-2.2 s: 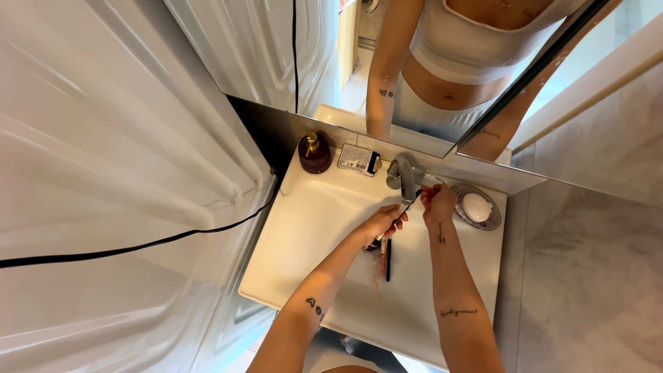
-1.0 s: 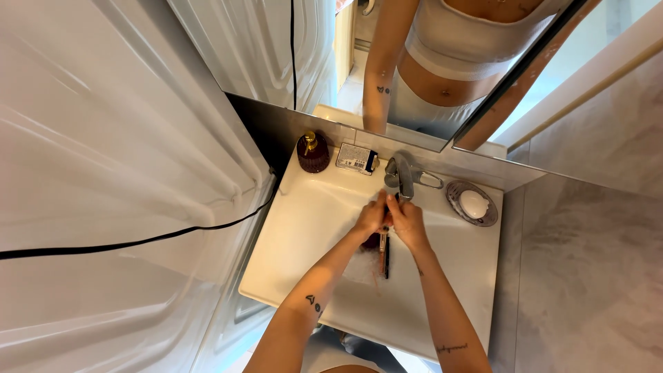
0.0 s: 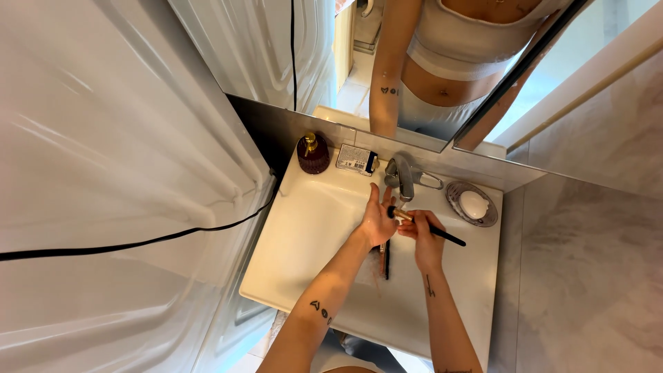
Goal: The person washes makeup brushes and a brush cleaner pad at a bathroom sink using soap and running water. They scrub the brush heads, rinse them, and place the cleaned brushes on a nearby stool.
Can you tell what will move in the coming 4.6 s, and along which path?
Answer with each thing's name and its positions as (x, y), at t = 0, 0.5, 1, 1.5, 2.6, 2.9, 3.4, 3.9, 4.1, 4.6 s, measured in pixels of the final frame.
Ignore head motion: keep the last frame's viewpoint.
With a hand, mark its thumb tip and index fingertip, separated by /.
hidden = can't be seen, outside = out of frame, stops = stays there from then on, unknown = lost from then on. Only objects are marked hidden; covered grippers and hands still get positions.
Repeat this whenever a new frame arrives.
black makeup brush with gold ferrule: (427, 227) (429, 233) (427, 228) (429, 230) (436, 217) (424, 212) (418, 219) (406, 249) (411, 247) (391, 215)
left hand: (368, 179)/(387, 186) (364, 177)/(391, 186) (369, 178)/(398, 187) (367, 174)/(396, 182) (406, 207)/(406, 220) (390, 222)/(382, 226) (390, 210)/(404, 223) (390, 210)/(396, 217) (392, 205)/(398, 213) (363, 194)/(379, 200)
right hand: (419, 212)/(410, 215) (419, 221)/(412, 226) (418, 216)/(410, 219) (420, 214)/(411, 221) (431, 206)/(424, 214) (419, 202)/(414, 212) (407, 207)/(406, 214) (396, 230)/(396, 241) (400, 230)/(399, 238) (406, 207)/(389, 211)

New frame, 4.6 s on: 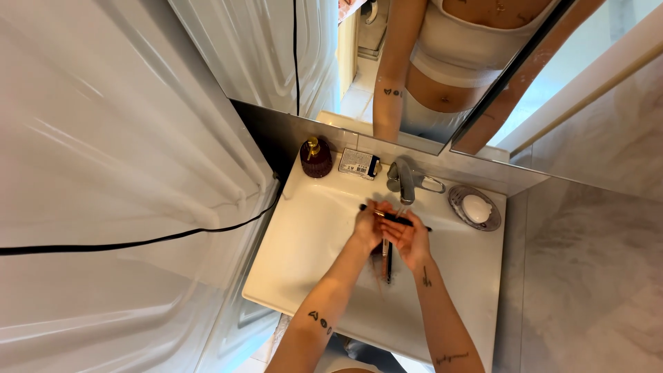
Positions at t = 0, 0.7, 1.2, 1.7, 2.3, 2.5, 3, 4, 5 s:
black makeup brush with gold ferrule: (395, 218) (386, 219) (410, 241) (413, 237) (435, 231) (434, 221) (409, 214) stops
left hand: (366, 197)/(382, 203) (374, 201)/(375, 203) (393, 200)/(406, 212) (400, 203)/(398, 207) (398, 216)/(404, 223) (408, 212)/(405, 223) (386, 225)/(387, 226) (395, 221)/(388, 232) (394, 222)/(392, 229)
right hand: (409, 209)/(392, 214) (393, 219)/(389, 228) (419, 240)/(415, 255) (417, 246)/(420, 245) (425, 224)/(419, 227) (425, 211)/(415, 220) (411, 208)/(408, 212) (406, 212)/(398, 214) (409, 211)/(401, 213)

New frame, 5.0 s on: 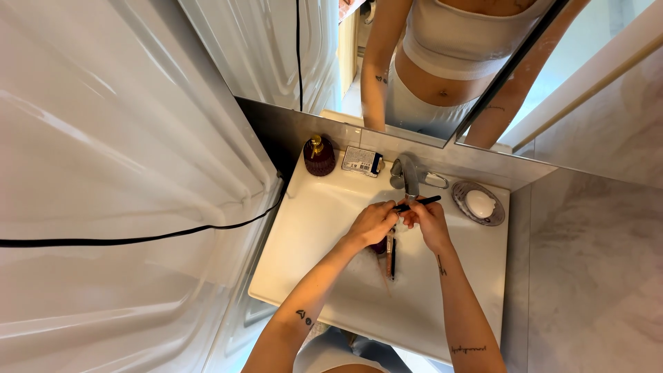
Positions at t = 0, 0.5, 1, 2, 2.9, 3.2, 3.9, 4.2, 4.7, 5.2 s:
left hand: (395, 212)/(394, 220) (394, 214)/(391, 222) (398, 216)/(391, 224) (392, 222)/(384, 231) (399, 218)/(393, 229) (403, 216)/(396, 228) (405, 217)/(396, 227) (403, 217)/(397, 227) (402, 213)/(395, 220) (405, 214)/(401, 219)

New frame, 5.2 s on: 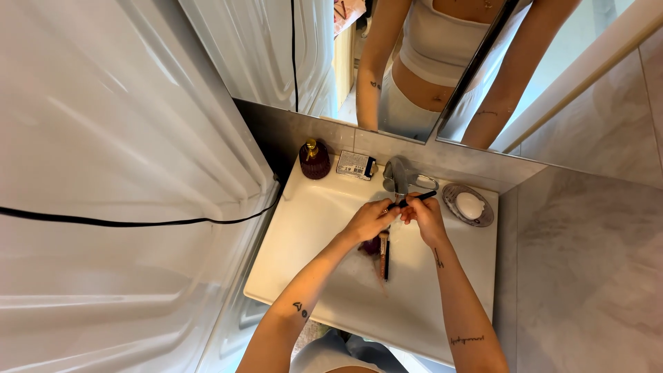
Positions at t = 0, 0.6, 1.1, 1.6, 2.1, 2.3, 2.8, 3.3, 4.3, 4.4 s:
black makeup brush with gold ferrule: (407, 201) (412, 206) (386, 214) (425, 230) (427, 235) (422, 232) (424, 228) stops
left hand: (395, 211)/(391, 217) (404, 210)/(400, 220) (374, 201)/(377, 232) (393, 201)/(404, 205) (370, 177)/(393, 186) (367, 176)/(393, 187) (368, 175)/(392, 184) (370, 180)/(394, 191) (370, 174)/(394, 185) (376, 174)/(396, 186)
right hand: (409, 198)/(403, 201) (416, 201)/(410, 204) (388, 202)/(390, 211) (407, 219)/(405, 222) (416, 225)/(415, 233) (413, 222)/(411, 228) (415, 217)/(412, 222) (416, 220)/(414, 227) (410, 222)/(408, 227) (413, 217)/(410, 223)

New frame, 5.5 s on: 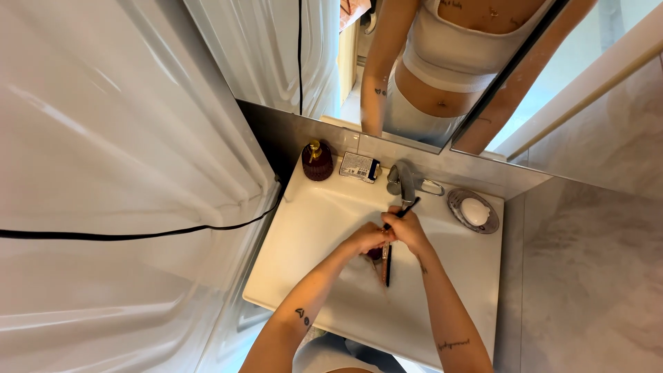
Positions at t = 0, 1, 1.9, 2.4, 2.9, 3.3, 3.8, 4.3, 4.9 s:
black makeup brush with gold ferrule: (400, 216) (424, 213) (393, 250) (403, 252) (390, 310) (394, 276) (393, 277) (391, 293) outside
left hand: (396, 236)/(383, 247) (402, 220)/(401, 214) (384, 243)/(369, 252) (375, 251)/(377, 217) (383, 253)/(383, 246) (386, 257)/(377, 252) (380, 256)/(375, 263) (384, 243)/(392, 244) (266, 362)/(290, 356)
right hand: (384, 215)/(385, 221) (444, 204)/(446, 214) (394, 237)/(408, 243) (409, 235)/(412, 259) (390, 258)/(400, 287) (395, 259)/(412, 263) (403, 252)/(414, 253) (393, 264)/(396, 263) (312, 353)/(314, 363)

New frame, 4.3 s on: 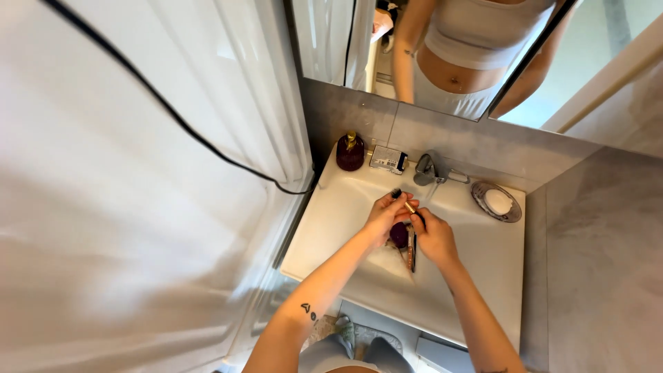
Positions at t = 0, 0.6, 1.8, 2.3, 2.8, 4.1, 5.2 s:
black makeup brush with gold ferrule: (415, 213) (329, 308) outside outside outside hidden hidden
dark purple brush cleaner pad: (399, 234) (399, 234) hidden hidden hidden (333, 235) (336, 208)
left hand: (405, 193)/(411, 197) (314, 259)/(333, 259) outside outside outside (324, 251)/(328, 253) (346, 211)/(344, 214)
right hand: (412, 216)/(414, 219) (346, 274)/(347, 286) outside outside outside (333, 246)/(338, 230) (343, 212)/(338, 203)

